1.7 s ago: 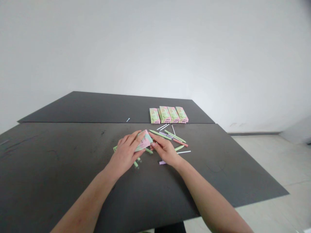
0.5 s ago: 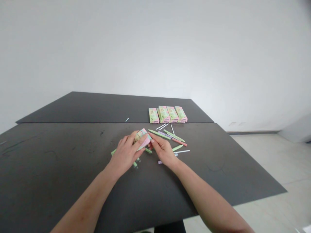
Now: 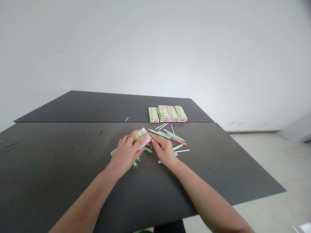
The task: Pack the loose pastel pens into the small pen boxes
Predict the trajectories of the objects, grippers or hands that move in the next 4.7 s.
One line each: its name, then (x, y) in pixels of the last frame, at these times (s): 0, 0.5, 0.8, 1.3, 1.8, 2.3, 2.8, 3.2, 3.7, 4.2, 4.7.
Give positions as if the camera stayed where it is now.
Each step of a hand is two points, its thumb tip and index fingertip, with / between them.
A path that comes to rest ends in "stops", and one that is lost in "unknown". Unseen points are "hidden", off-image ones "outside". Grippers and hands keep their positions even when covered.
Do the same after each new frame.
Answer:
pink and green pen box: (138, 141) (137, 141) (137, 142) (138, 142) (146, 143) (147, 145) (146, 141) (147, 143) (146, 142) (141, 134) (151, 115)
left hand: (143, 148)/(148, 135) (142, 147)/(146, 135) (142, 147)/(143, 132) (143, 147)/(144, 132) (144, 146)/(140, 135) (146, 149)/(145, 139) (144, 144)/(142, 138) (146, 145)/(145, 139) (144, 143)/(144, 138) (138, 137)/(140, 133) (128, 139)/(127, 130)
right hand: (151, 140)/(145, 134) (151, 142)/(144, 134) (148, 143)/(144, 133) (148, 142)/(145, 133) (158, 132)/(156, 132) (158, 131)/(156, 134) (156, 133)/(155, 129) (157, 135)/(156, 125) (155, 135)/(156, 125) (142, 145)/(143, 143) (152, 121)/(154, 123)

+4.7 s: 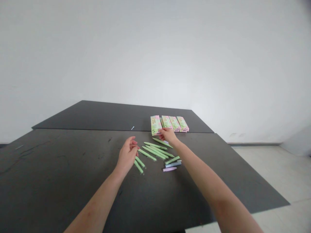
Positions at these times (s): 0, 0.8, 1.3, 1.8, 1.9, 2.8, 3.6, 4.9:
bunch of green pens: (151, 153) (151, 153) (151, 153) (151, 153) (151, 153) (158, 153) (158, 153) (155, 150)
long lilac pen: (168, 143) (168, 143) (168, 143) (168, 143) (168, 143) (168, 143) (161, 143) (160, 142)
bunch of white pen refills: (172, 135) (172, 135) (172, 135) (172, 135) (172, 135) (172, 135) (172, 135) (161, 136)
left hand: (136, 147)/(135, 138) (136, 147)/(136, 139) (135, 147)/(136, 140) (132, 148)/(133, 139) (131, 147)/(131, 139) (140, 151)/(140, 147) (148, 159)/(149, 152) (151, 159)/(154, 154)
right hand: (158, 130)/(159, 133) (162, 128)/(164, 128) (158, 130)/(158, 125) (163, 129)/(161, 124) (167, 130)/(164, 126) (178, 146)/(176, 143) (171, 147)/(166, 143) (160, 133)/(157, 133)

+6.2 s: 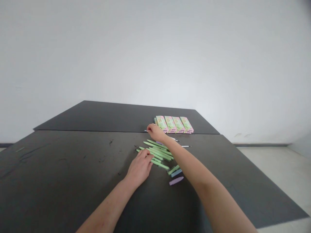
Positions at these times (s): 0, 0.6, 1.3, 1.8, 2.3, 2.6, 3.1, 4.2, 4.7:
bunch of green pens: (156, 153) (160, 154) (162, 152) (164, 148) (164, 149) (164, 149) (164, 149) (166, 149) (162, 150)
short lilac pen: (176, 181) (176, 181) (176, 181) (176, 181) (181, 180) (182, 180) (174, 171) (171, 171) (171, 171)
pastel blue pen: (177, 173) (177, 173) (177, 173) (177, 173) (179, 171) (182, 169) (175, 165) (171, 164) (168, 164)
pastel green pen: (174, 170) (174, 170) (174, 170) (174, 170) (182, 166) (183, 165) (179, 162) (175, 160) (167, 161)
coral red pen: (176, 152) (176, 152) (177, 148) (182, 144) (187, 145) stops
long lilac pen: (163, 144) (163, 144) (165, 141) (166, 138) stops
short white stick: (146, 131) (169, 138) hidden hidden hidden hidden hidden hidden hidden
left hand: (151, 163)/(154, 159) (151, 161)/(155, 155) (156, 160)/(158, 154) (162, 156)/(163, 151) (182, 180)/(181, 162) (181, 184)/(186, 173) (171, 169)/(176, 167) (165, 160)/(166, 153) (152, 156)/(156, 148)
right hand: (149, 130)/(148, 131) (174, 139)/(172, 139) (175, 141)/(171, 140) (184, 139)/(178, 135) (191, 140)/(185, 134) (189, 142)/(185, 137) (187, 142)/(184, 141) (179, 141)/(176, 141) (165, 156)/(162, 148)

